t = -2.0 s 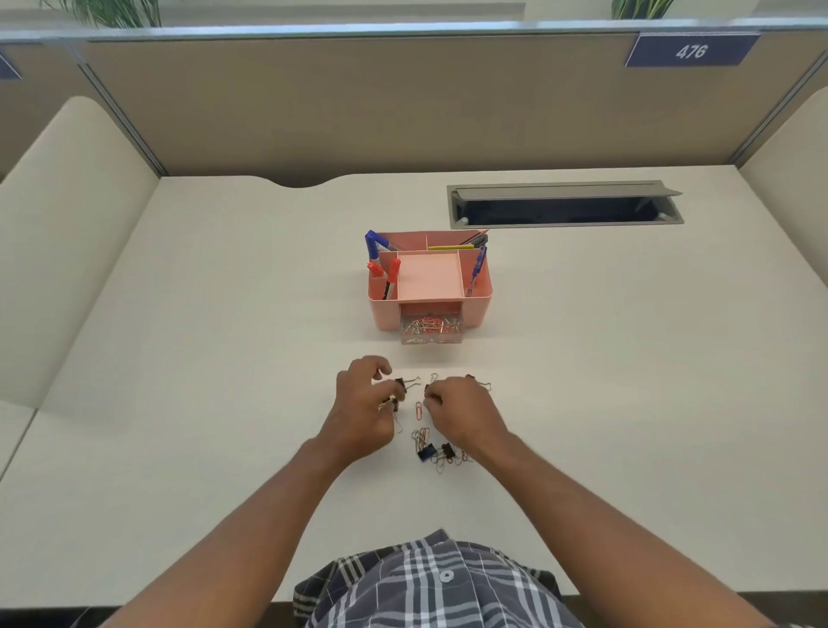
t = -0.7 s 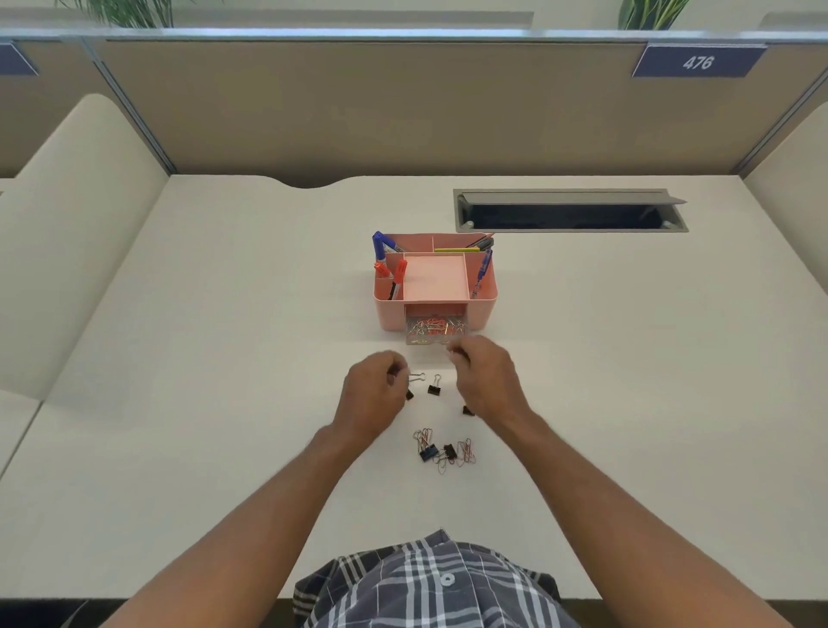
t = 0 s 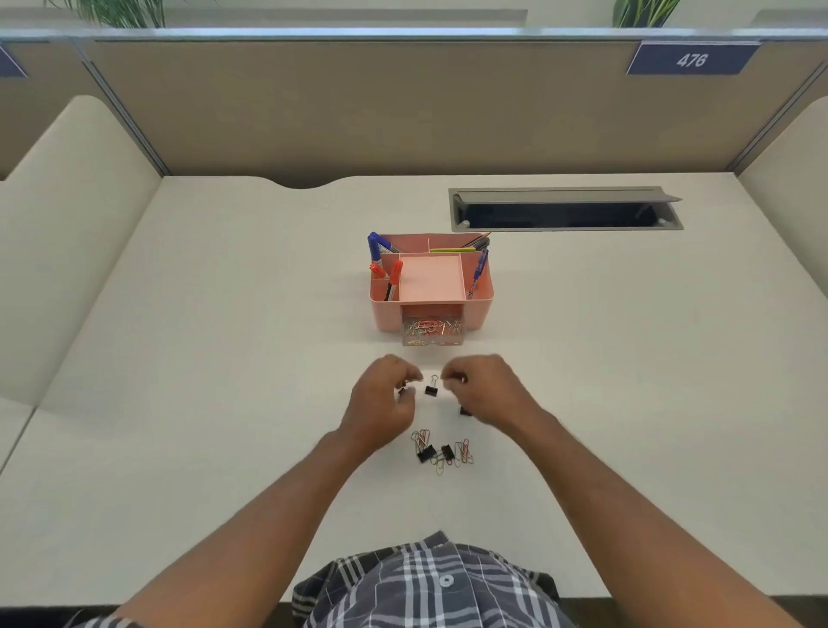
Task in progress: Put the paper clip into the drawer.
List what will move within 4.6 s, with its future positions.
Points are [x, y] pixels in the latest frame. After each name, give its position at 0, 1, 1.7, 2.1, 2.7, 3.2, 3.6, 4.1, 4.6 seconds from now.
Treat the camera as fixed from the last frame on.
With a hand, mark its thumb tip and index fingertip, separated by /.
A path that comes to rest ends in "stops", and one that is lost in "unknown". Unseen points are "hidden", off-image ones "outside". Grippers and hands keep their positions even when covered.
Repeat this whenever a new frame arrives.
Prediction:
black binder clip: [426, 453] [400, 413] [394, 408] stops
black binder clip: [448, 452] [467, 401] stops
small bunch of paper clips: [420, 439] [420, 439] [425, 434] [425, 410] [424, 372] [423, 338] hidden hidden hidden
bunch of colored paper clips: [464, 452] [464, 452] [443, 441] [436, 432] [445, 430] [448, 343] hidden hidden hidden
red paper clip: hidden [443, 446] [435, 436] [430, 430] [434, 427] stops
left hand: [405, 391]/[417, 379] [403, 425]/[396, 405] [420, 441]/[416, 441] [413, 435]/[416, 438] [401, 449]/[416, 443] [411, 336]/[419, 339] [416, 307]/[430, 305] [427, 404]/[437, 396] [427, 427]/[425, 425]
right hand: [450, 379]/[443, 380] [465, 406]/[470, 403] [440, 445]/[449, 436] [450, 435]/[446, 437] [451, 431]/[447, 433] [453, 350]/[448, 351] [452, 311]/[440, 308] [456, 422]/[444, 417] [450, 442]/[450, 442]

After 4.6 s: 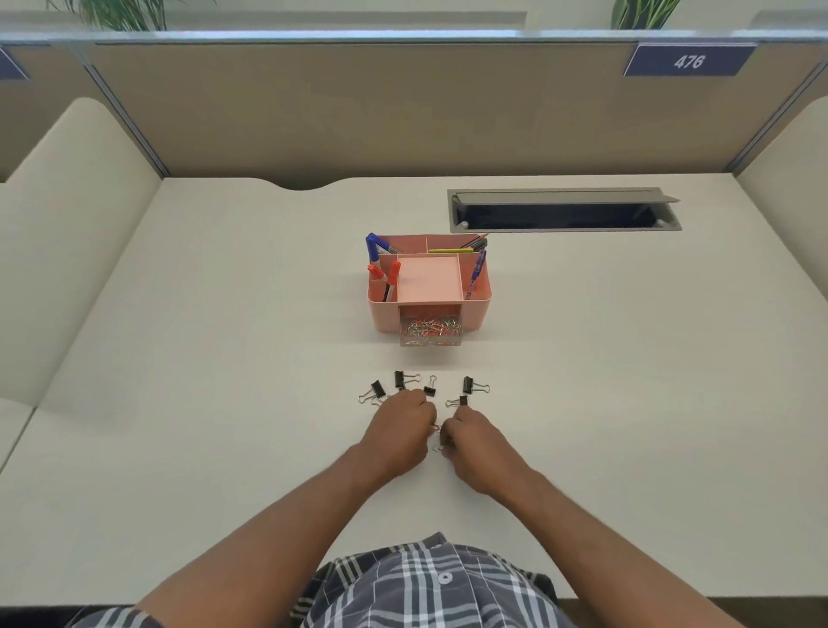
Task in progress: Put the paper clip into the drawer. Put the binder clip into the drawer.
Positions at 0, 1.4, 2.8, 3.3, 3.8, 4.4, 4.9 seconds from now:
black binder clip: [464, 411] [464, 411] [464, 411] [467, 409] [482, 408] [465, 407] [459, 413]
black binder clip: [463, 400] [463, 400] [463, 400] [462, 402] [467, 407] [455, 400] [444, 404]
left hand: [425, 427]/[423, 426] [413, 363]/[420, 363] [410, 340]/[387, 292] [389, 358]/[359, 316] [374, 372]/[368, 337] [367, 393]/[373, 381] [407, 347]/[357, 296]
right hand: [447, 443]/[448, 443] [452, 363]/[447, 364] [459, 344]/[484, 302] [466, 411]/[461, 408] [478, 407]/[468, 402] [461, 406]/[456, 407] [454, 346]/[479, 305]

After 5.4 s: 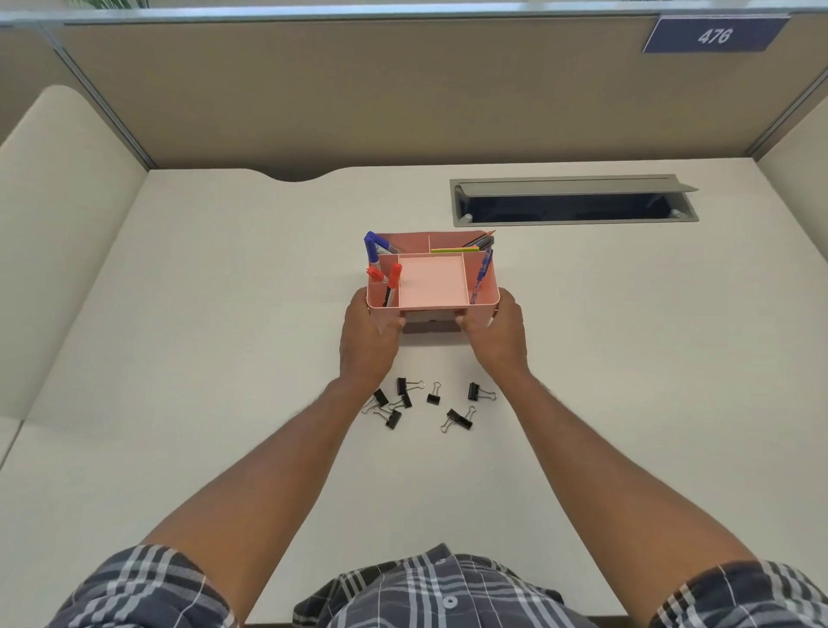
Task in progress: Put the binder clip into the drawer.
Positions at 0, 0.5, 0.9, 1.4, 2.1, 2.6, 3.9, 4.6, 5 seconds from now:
clear drawer for binder clips: [431, 328] [431, 328] [424, 329] [427, 353] [434, 350] stops
black binder clip: [401, 386] [401, 386] [401, 386] [405, 390] [409, 396] [408, 394] [414, 350] [414, 350] hidden
black binder clip: [433, 399] [433, 399] [433, 399] [433, 399] [433, 399] [433, 399] [433, 399] [441, 400] [455, 347]
black binder clip: [474, 391] hidden hidden hidden [452, 401] [451, 400] [440, 345] stops
black binder clip: [380, 398] [380, 398] [380, 398] [380, 398] [380, 398] [380, 398] [380, 398] [392, 393] [413, 349]
left hand: [404, 316]/[382, 289] [378, 346]/[361, 319] [385, 366]/[385, 344] [392, 370]/[400, 347] [421, 405]/[411, 387] [406, 401]/[411, 389] [375, 406]/[383, 381] [391, 397]/[393, 386] [402, 352]/[413, 342]
right hand: [462, 316]/[479, 298] [455, 349]/[451, 327] [448, 352]/[435, 326] [452, 373]/[438, 347] [456, 408]/[453, 401] [454, 409]/[451, 402] [439, 387]/[439, 386] [457, 405]/[447, 397] [462, 352]/[452, 339]

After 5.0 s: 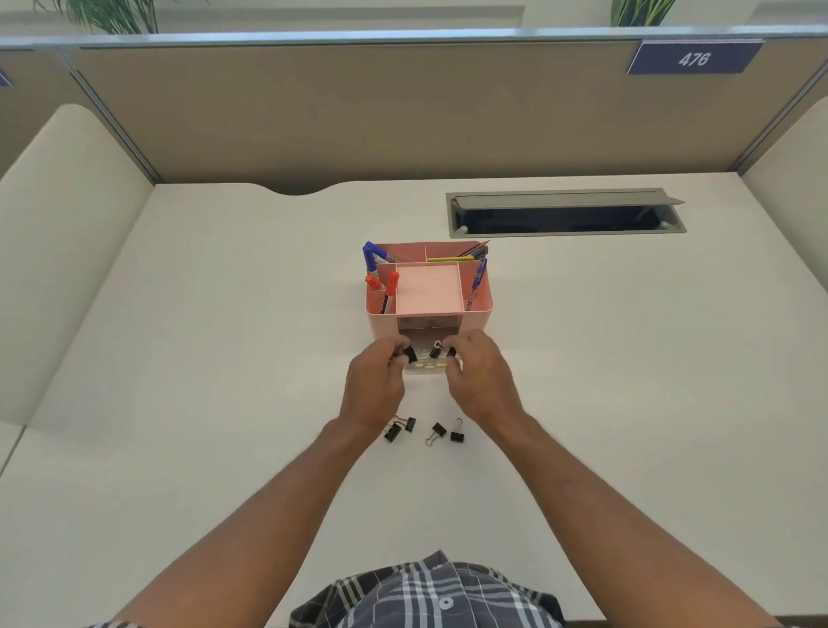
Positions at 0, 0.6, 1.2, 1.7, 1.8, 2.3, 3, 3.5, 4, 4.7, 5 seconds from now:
black binder clip: [410, 425] [410, 425] [410, 425] [415, 418] [422, 410] [422, 406] [422, 408] hidden hidden hidden hidden
black binder clip: [457, 436] [457, 436] [457, 436] [457, 436] [457, 436] [457, 436] [456, 425] [458, 395] [460, 362] hidden hidden
black binder clip: [392, 433] [392, 433] [393, 423] [403, 415] [403, 412] [422, 347] hidden hidden hidden hidden hidden
black binder clip: [439, 430] [439, 430] [438, 429] [442, 419] [442, 417] [450, 348] hidden hidden hidden hidden hidden
left hand: [399, 358]/[410, 347] [398, 342]/[411, 339] [398, 435]/[407, 409] [406, 417]/[410, 411] [405, 416]/[411, 400] [426, 360]/[426, 331] [426, 417]/[422, 400] [412, 414]/[417, 416] [419, 373]/[422, 365] [394, 369]/[370, 331] [410, 355]/[371, 312]
right hand: [457, 358]/[447, 345] [454, 346]/[442, 345] [447, 433]/[432, 416] [448, 418]/[445, 416] [445, 418]/[443, 415] [452, 351]/[454, 348] [450, 427]/[456, 407] [462, 427]/[451, 425] [456, 360]/[450, 357] [483, 360]/[491, 327] [451, 361]/[478, 313]

